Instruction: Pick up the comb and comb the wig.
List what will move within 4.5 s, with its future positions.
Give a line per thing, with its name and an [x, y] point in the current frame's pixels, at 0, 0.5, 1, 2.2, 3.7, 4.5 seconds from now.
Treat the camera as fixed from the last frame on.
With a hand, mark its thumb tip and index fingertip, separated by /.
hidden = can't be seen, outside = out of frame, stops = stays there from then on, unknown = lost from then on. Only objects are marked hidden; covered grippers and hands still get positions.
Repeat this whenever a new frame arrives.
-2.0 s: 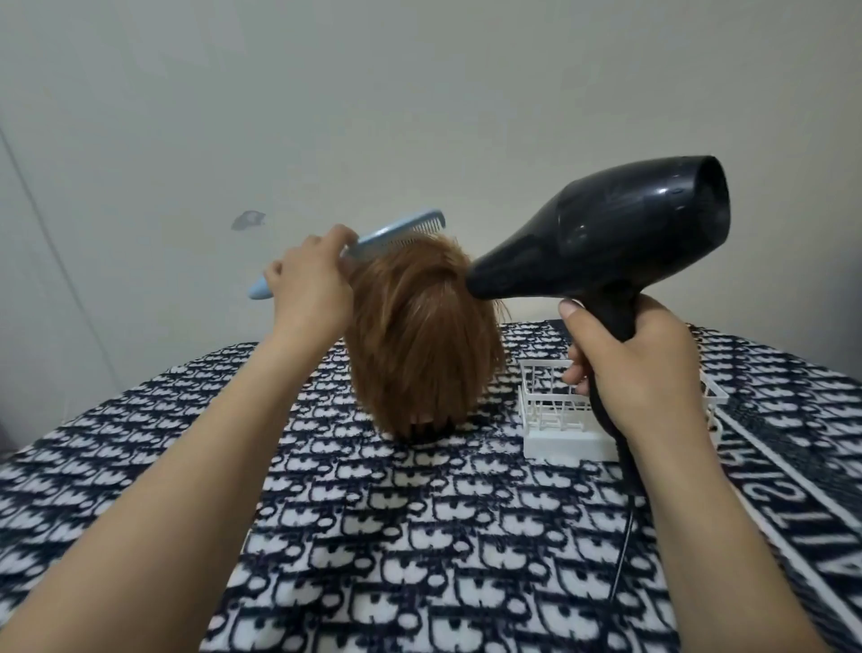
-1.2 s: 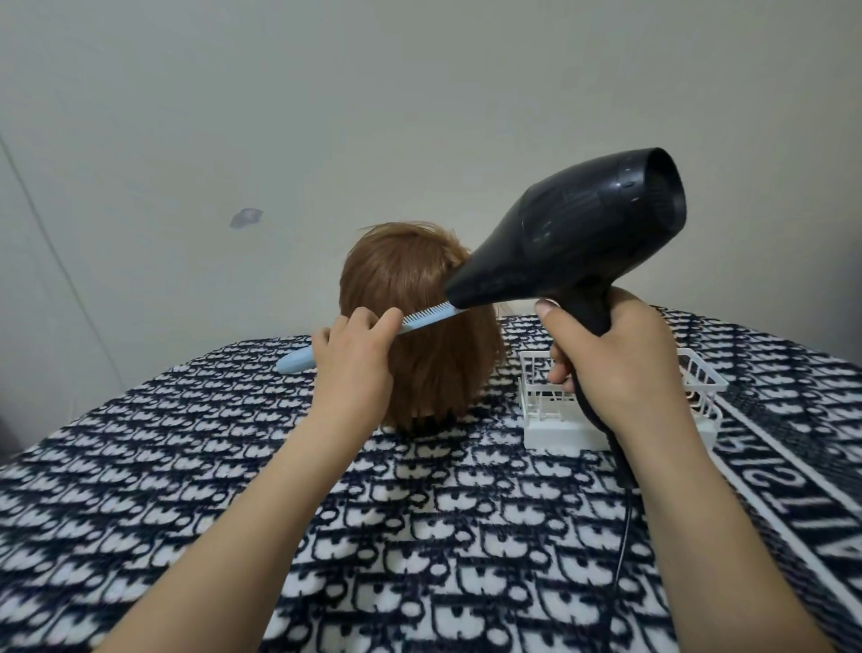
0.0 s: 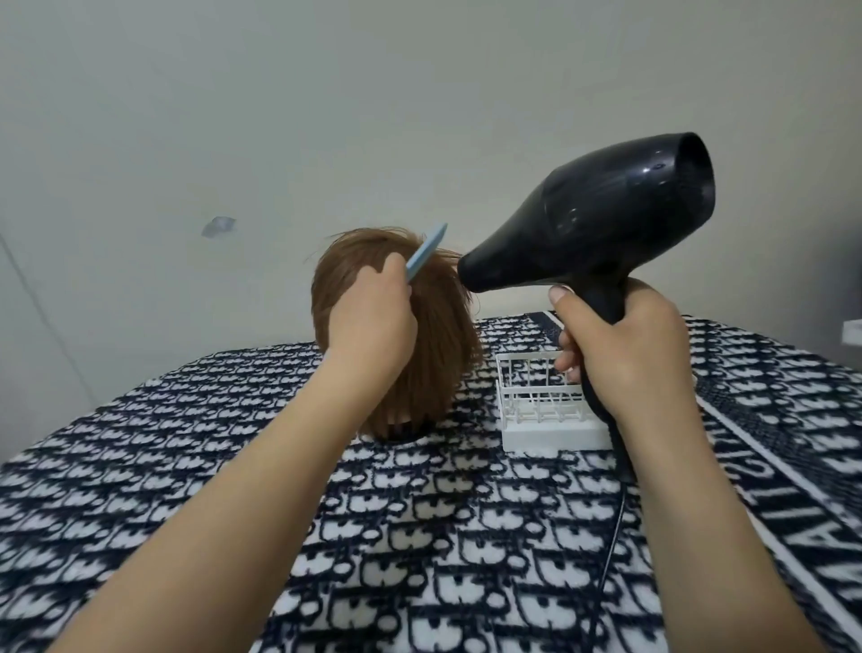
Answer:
black hair dryer: [597, 226] [578, 242] [574, 252] [635, 231] [521, 274] [447, 297]
light blue comb: [391, 291] [415, 390] [424, 444] hidden [399, 421] [342, 428]
left hand: [397, 279]/[396, 281] [419, 391]/[431, 366] [422, 440]/[435, 428] [455, 321]/[453, 322] [391, 417]/[406, 418] [330, 421]/[347, 422]
right hand: [559, 285]/[569, 311] [548, 295]/[559, 319] [552, 301]/[567, 325] [596, 281]/[600, 310] [514, 324]/[529, 344] [443, 357]/[462, 364]

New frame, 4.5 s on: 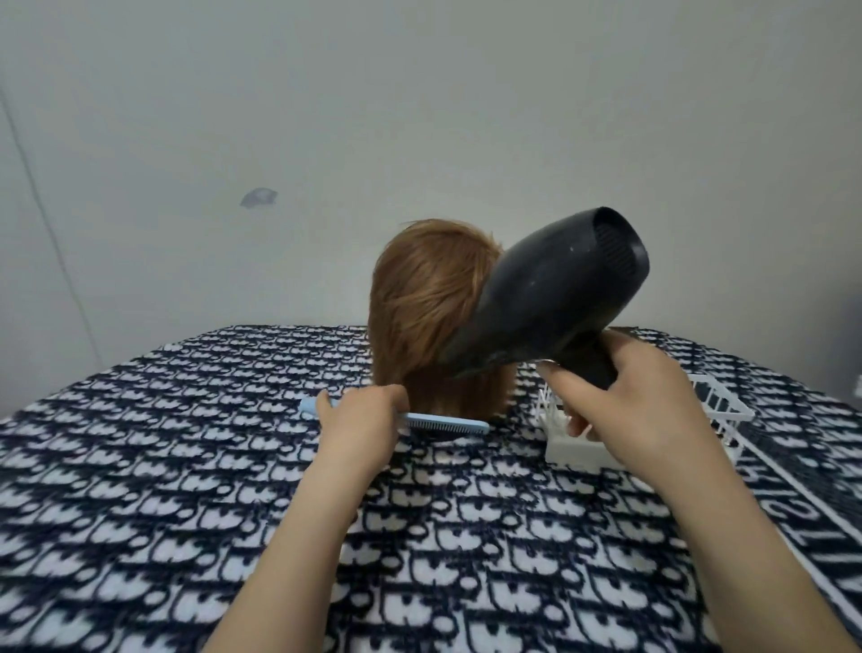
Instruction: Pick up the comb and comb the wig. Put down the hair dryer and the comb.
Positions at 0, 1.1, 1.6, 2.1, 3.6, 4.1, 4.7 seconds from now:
black hair dryer: [552, 299] [269, 218] [307, 223] [445, 194] [689, 370] [702, 378] [704, 382]
light blue comb: [395, 419] [331, 386] [336, 385] [349, 372] [573, 431] [585, 440] [587, 444]
left hand: [383, 409]/[401, 413] [325, 360]/[326, 370] [332, 358]/[330, 374] [340, 342]/[344, 354] [638, 461]/[625, 453] [656, 479]/[619, 462] [654, 477]/[617, 453]
right hand: [540, 359]/[559, 369] [331, 248]/[347, 237] [363, 261]/[384, 258] [480, 258]/[496, 264] [646, 391]/[633, 410] [657, 400]/[646, 420] [661, 406]/[653, 425]

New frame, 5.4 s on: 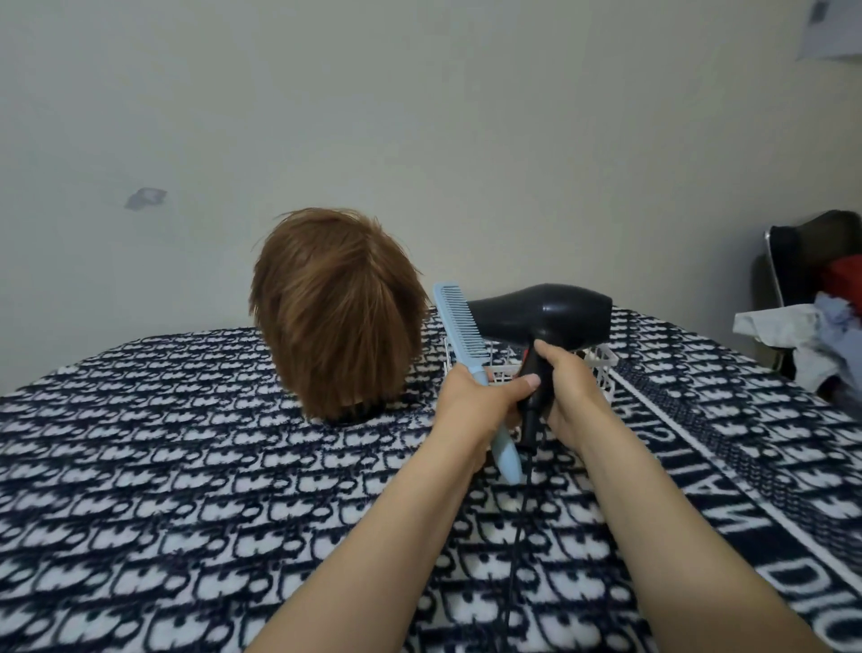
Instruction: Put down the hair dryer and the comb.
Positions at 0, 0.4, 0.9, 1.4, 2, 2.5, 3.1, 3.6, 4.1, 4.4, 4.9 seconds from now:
black hair dryer: [541, 320] [539, 327] [542, 332] stops
light blue comb: [480, 381] [496, 363] [512, 360] [501, 369] [431, 322] [410, 249] [433, 304] [379, 349] [382, 431] [372, 422] [422, 440]
left hand: [538, 383]/[504, 377] [556, 351]/[526, 363] [574, 344]/[542, 358] [538, 349]/[525, 365] [424, 299]/[440, 310] [257, 221]/[278, 203] [341, 300]/[352, 243] [332, 319]/[357, 256] [330, 340]/[339, 312] [349, 418]/[340, 431] [353, 450]/[361, 445]
right hand: [532, 344]/[522, 360] [540, 331]/[521, 351] [553, 350]/[546, 365] [547, 325]/[543, 364] [453, 359]/[422, 308] [397, 246]/[398, 243] [420, 306]/[420, 311] [372, 332]/[365, 337] [380, 417]/[367, 423] [383, 422]/[383, 417] [425, 424]/[432, 432]

